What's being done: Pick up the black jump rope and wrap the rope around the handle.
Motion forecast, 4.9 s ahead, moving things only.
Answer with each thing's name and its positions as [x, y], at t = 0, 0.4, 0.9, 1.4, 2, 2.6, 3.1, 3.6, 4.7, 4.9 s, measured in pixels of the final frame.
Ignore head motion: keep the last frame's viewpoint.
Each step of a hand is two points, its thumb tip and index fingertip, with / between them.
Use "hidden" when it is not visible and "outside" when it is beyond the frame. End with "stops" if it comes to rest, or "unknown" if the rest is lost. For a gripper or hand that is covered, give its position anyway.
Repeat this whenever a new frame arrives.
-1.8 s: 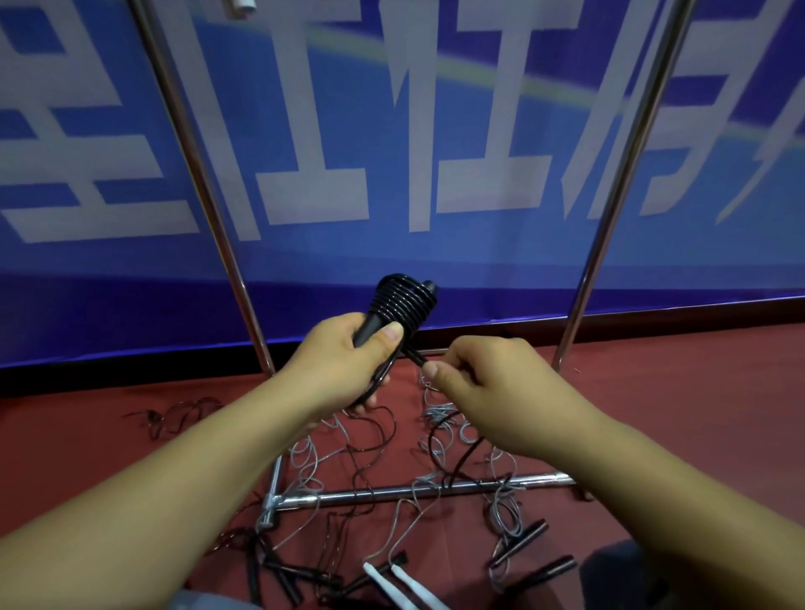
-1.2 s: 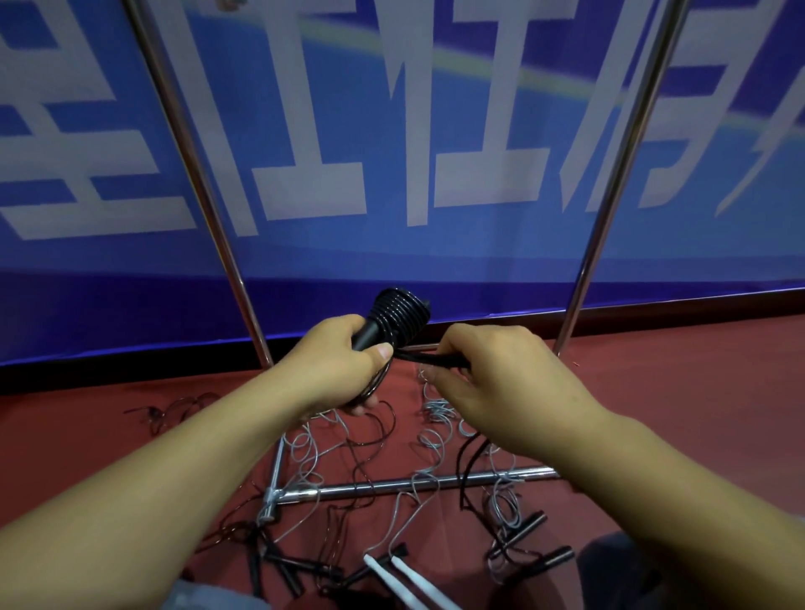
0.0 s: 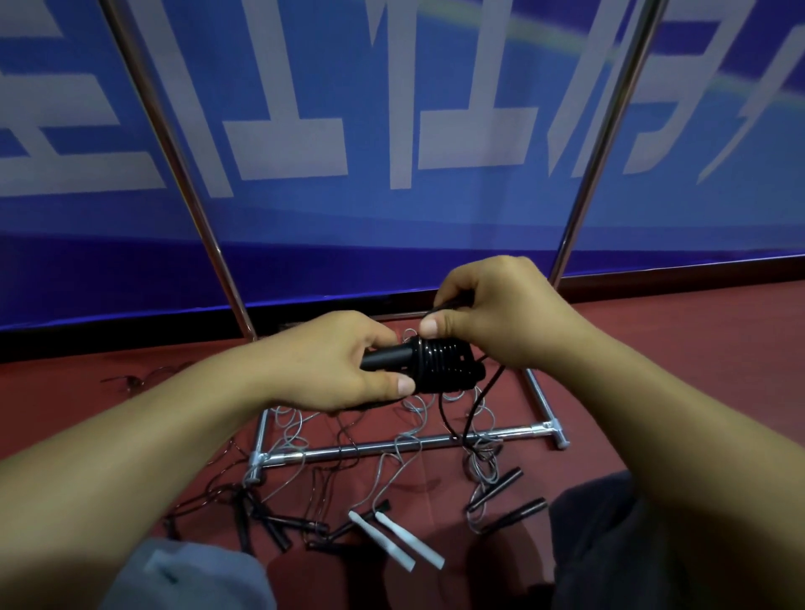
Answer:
black jump rope with thick black cord: [434, 363] [452, 371] [462, 313] [432, 255] [368, 206] [376, 229] [375, 251] [384, 295] [432, 398] [439, 398]
left hand: [415, 383]/[391, 381] [431, 397]/[410, 398] [432, 364]/[437, 353] [420, 294]/[415, 304] [370, 233]/[373, 250] [375, 256]/[362, 271] [366, 275]/[352, 279] [376, 314]/[350, 319] [414, 416]/[416, 397] [418, 418]/[412, 408]
right hand: [416, 322]/[436, 314] [425, 312]/[437, 316] [431, 300]/[437, 304] [432, 271]/[445, 287] [409, 274]/[408, 270] [412, 286]/[408, 315] [414, 293]/[437, 336] [420, 329]/[428, 315] [392, 357]/[414, 337] [403, 356]/[425, 342]

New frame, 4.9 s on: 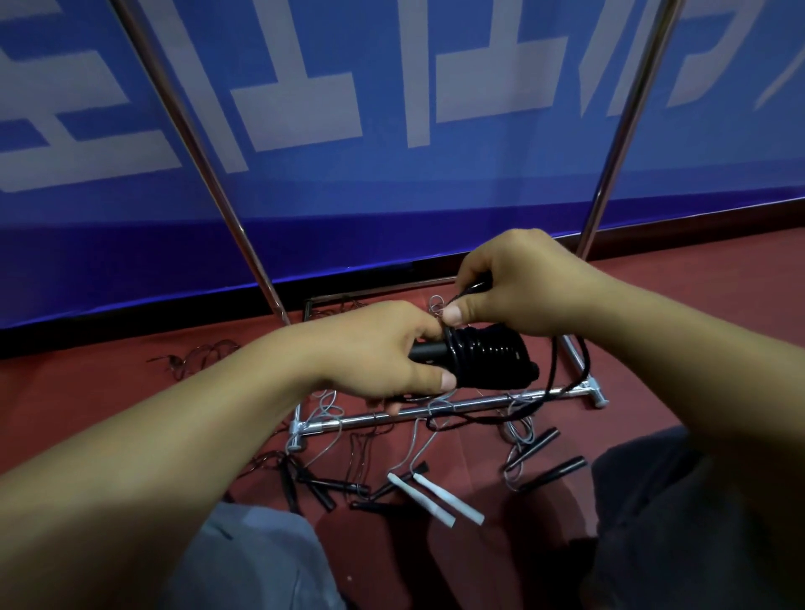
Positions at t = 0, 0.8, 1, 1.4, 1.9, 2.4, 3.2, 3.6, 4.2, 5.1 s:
black jump rope with thick black cord: [475, 357] [510, 320] [511, 272] [463, 226] [425, 191] [401, 195] [399, 224] [414, 280] [468, 338] [492, 365]
left hand: [455, 378]/[447, 369] [475, 353]/[455, 350] [462, 329]/[464, 322] [446, 265]/[438, 280] [418, 228]/[413, 253] [401, 226]/[393, 251] [388, 250]/[372, 263] [405, 304]/[384, 303] [448, 353]/[428, 345] [466, 385]/[450, 382]
right hand: [435, 315]/[457, 301] [473, 282]/[480, 278] [489, 280]/[491, 275] [456, 270]/[448, 277] [437, 249]/[446, 255] [439, 243]/[440, 264] [428, 265]/[447, 303] [434, 288]/[468, 312] [440, 269]/[464, 288] [426, 298]/[439, 292]

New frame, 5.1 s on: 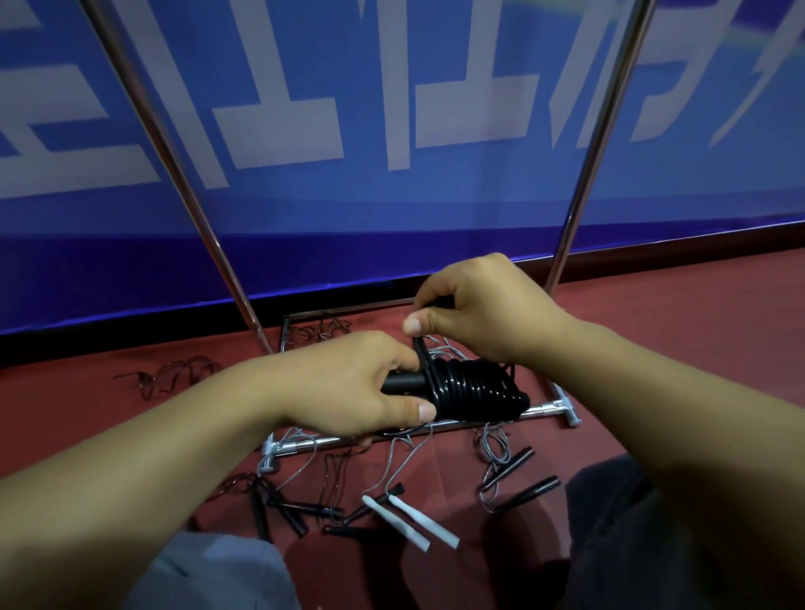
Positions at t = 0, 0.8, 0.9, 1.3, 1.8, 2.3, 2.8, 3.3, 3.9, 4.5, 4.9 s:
black jump rope with thick black cord: [460, 389] [500, 338] [488, 299] [454, 264] [401, 216] [383, 225] [394, 238] [394, 250] [383, 261] [433, 361] [452, 366]
left hand: [434, 408]/[420, 405] [445, 381]/[434, 376] [444, 349]/[437, 343] [427, 308]/[424, 310] [394, 255]/[391, 282] [379, 254]/[371, 276] [382, 265]/[365, 277] [377, 271]/[356, 275] [365, 279]/[343, 277] [407, 371]/[386, 366] [422, 376]/[410, 373]
right hand: [397, 322]/[411, 315] [446, 311]/[451, 315] [461, 300]/[446, 303] [445, 305]/[433, 322] [428, 270]/[417, 286] [413, 295]/[406, 292] [413, 295]/[409, 322] [415, 300]/[415, 321] [405, 289]/[416, 330] [416, 298]/[432, 316] [416, 288]/[440, 306]

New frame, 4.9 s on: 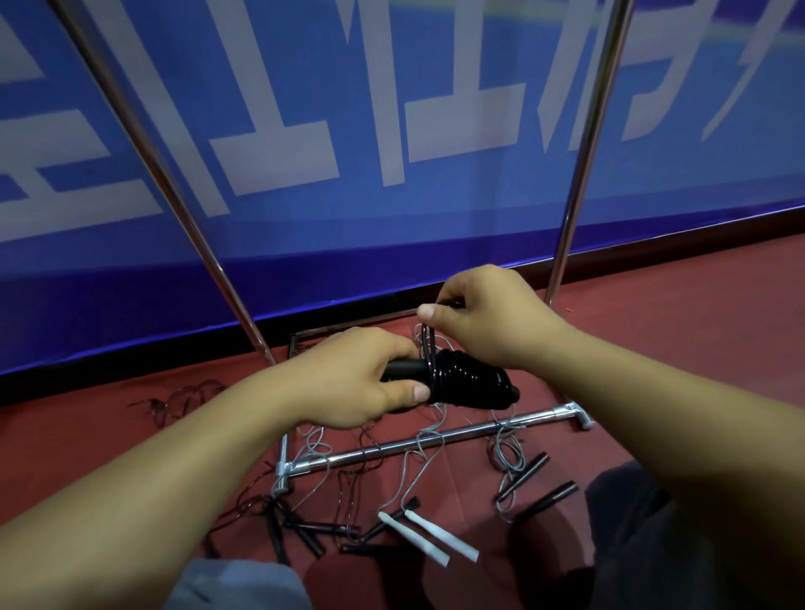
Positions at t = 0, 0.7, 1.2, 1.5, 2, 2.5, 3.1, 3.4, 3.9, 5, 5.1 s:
black jump rope with thick black cord: [455, 379] [479, 380] [432, 249] [407, 258] [389, 266] [387, 270] [391, 305] [431, 363] [461, 366] [488, 391] [485, 391]
left hand: [427, 390]/[414, 388] [427, 394]/[418, 406] [388, 285]/[398, 303] [372, 283]/[376, 306] [367, 280]/[359, 302] [367, 282]/[347, 300] [381, 318]/[358, 322] [413, 367]/[403, 356] [431, 371]/[415, 377] [442, 385]/[450, 372] [423, 383]/[441, 367]
right hand: [415, 303]/[441, 319] [410, 321]/[425, 325] [397, 302]/[423, 315] [391, 346]/[413, 335] [398, 321]/[400, 344] [396, 324]/[422, 356] [407, 296]/[411, 309] [403, 313]/[424, 320] [412, 298]/[434, 308] [419, 350]/[423, 358] [420, 352]/[423, 359]

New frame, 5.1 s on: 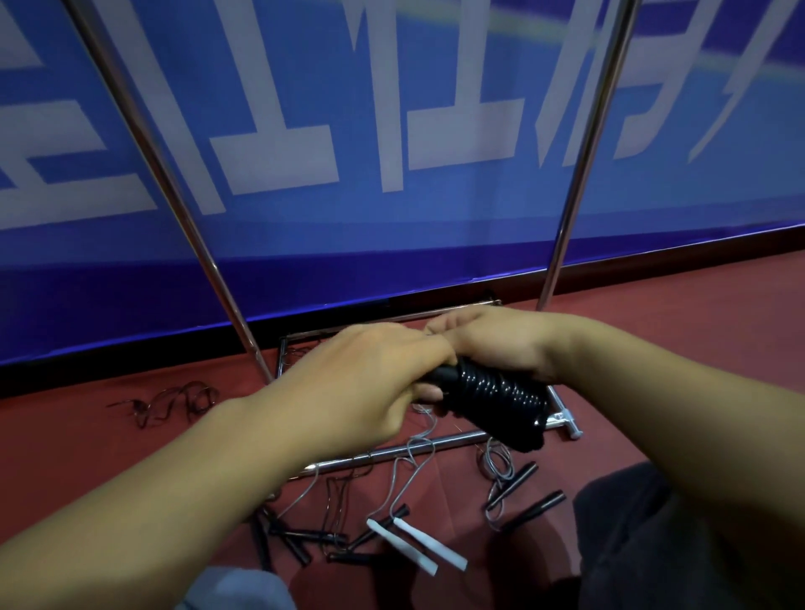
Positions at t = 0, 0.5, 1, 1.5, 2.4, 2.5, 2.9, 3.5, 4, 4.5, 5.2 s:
black jump rope with thick black cord: [488, 397] [455, 325] [409, 296] [375, 315] [392, 321] [393, 322] [388, 317] [383, 321] [372, 264] [388, 246] outside
left hand: [428, 388]/[446, 373] [391, 287]/[387, 289] [394, 242]/[435, 257] [375, 221]/[402, 269] [400, 232]/[415, 274] [394, 233]/[413, 273] [387, 231]/[406, 273] [398, 237]/[403, 287] [403, 261]/[372, 267] [410, 245]/[393, 263] outside
right hand: [423, 357]/[426, 364] [436, 258]/[438, 273] [418, 240]/[410, 271] [383, 254]/[383, 270] [401, 247]/[419, 255] [401, 248]/[417, 255] [402, 251]/[410, 263] [411, 246]/[400, 250] [430, 239]/[427, 258] [440, 219]/[444, 229] outside

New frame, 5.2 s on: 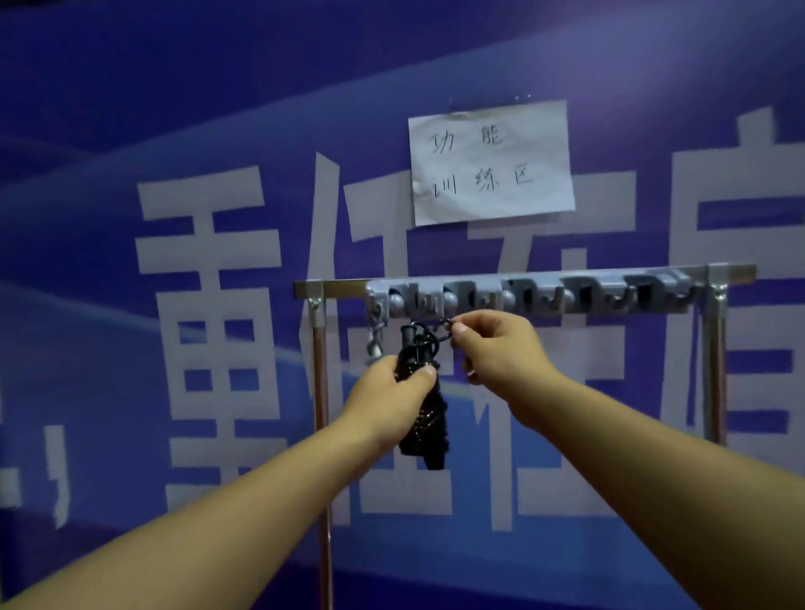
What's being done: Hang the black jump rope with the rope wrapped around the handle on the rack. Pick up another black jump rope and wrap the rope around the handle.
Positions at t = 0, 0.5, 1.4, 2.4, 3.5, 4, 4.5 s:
black jump rope with thick black cord: [425, 405] [431, 366] hidden hidden hidden hidden [440, 385]
left hand: [432, 362]/[430, 374] [419, 323]/[422, 338] outside outside outside outside outside
right hand: [458, 323]/[447, 328] [445, 302]/[440, 310] outside outside outside outside outside

